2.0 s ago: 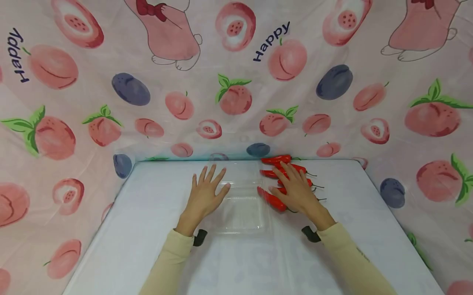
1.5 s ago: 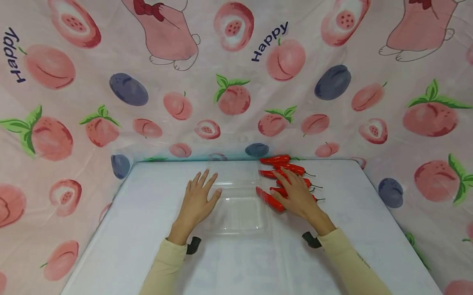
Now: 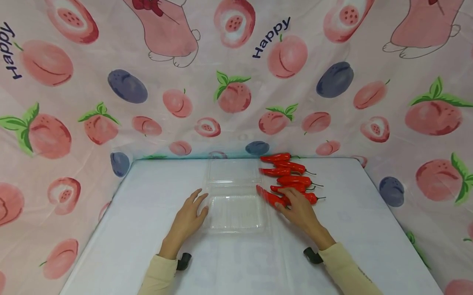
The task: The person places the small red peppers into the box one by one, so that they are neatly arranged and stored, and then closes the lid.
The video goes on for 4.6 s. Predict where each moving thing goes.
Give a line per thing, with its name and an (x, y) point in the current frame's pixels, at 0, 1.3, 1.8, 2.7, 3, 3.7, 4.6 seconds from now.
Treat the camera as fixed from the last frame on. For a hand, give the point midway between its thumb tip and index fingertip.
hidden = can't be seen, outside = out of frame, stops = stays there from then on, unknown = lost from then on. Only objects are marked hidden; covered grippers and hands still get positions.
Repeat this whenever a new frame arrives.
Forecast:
small red pepper: (271, 198) (272, 198) (274, 196) (282, 189) (279, 187) (265, 195) (244, 205)
right hand: (277, 198) (277, 202) (282, 200) (291, 194) (288, 194) (275, 200) (255, 208)

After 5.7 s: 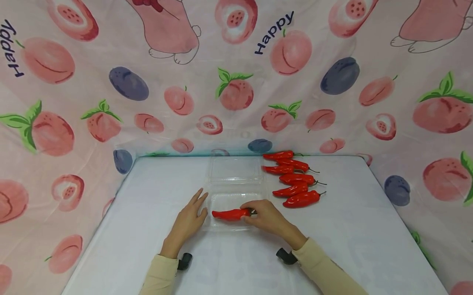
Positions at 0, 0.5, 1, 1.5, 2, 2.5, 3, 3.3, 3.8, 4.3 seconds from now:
right hand: (242, 215) (239, 219) (240, 222) (239, 218) (242, 214) (251, 209) (265, 203) (272, 200) (279, 200) (283, 199)

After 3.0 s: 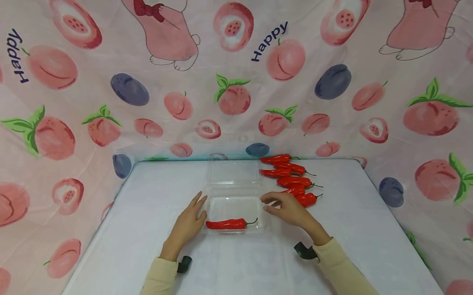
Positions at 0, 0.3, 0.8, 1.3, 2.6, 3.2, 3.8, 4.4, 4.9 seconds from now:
right hand: (263, 204) (270, 202) (277, 201) (281, 201) (297, 198) (300, 199) (301, 201) (301, 202) (299, 204)

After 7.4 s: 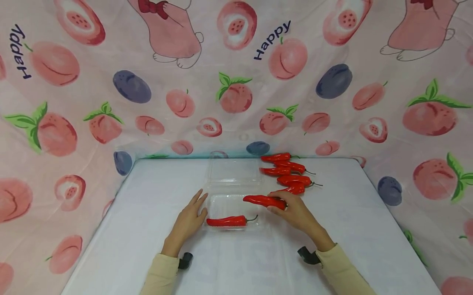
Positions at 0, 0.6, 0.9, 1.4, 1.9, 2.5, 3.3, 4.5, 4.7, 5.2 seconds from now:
small red pepper: (265, 202) (257, 201) (251, 201) (244, 203) (238, 204) (231, 203) (228, 209) stops
right hand: (269, 202) (260, 202) (255, 202) (247, 204) (241, 204) (235, 204) (232, 209) (234, 203) (236, 202) (242, 199)

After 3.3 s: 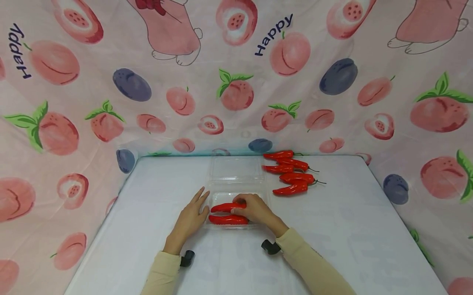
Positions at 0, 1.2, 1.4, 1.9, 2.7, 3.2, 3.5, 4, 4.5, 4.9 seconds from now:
right hand: (233, 207) (236, 202) (237, 201) (244, 198) (260, 192) (272, 191) (277, 191) (287, 188) (295, 185) (296, 186)

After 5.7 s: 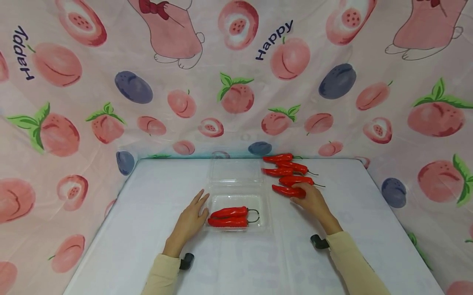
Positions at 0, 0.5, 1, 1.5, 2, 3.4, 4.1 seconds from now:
small red pepper: (290, 192) (289, 192) (290, 191) (288, 189) (285, 189) (262, 191) (252, 193)
right hand: (293, 193) (293, 194) (295, 193) (293, 190) (289, 190) (265, 191) (257, 193)

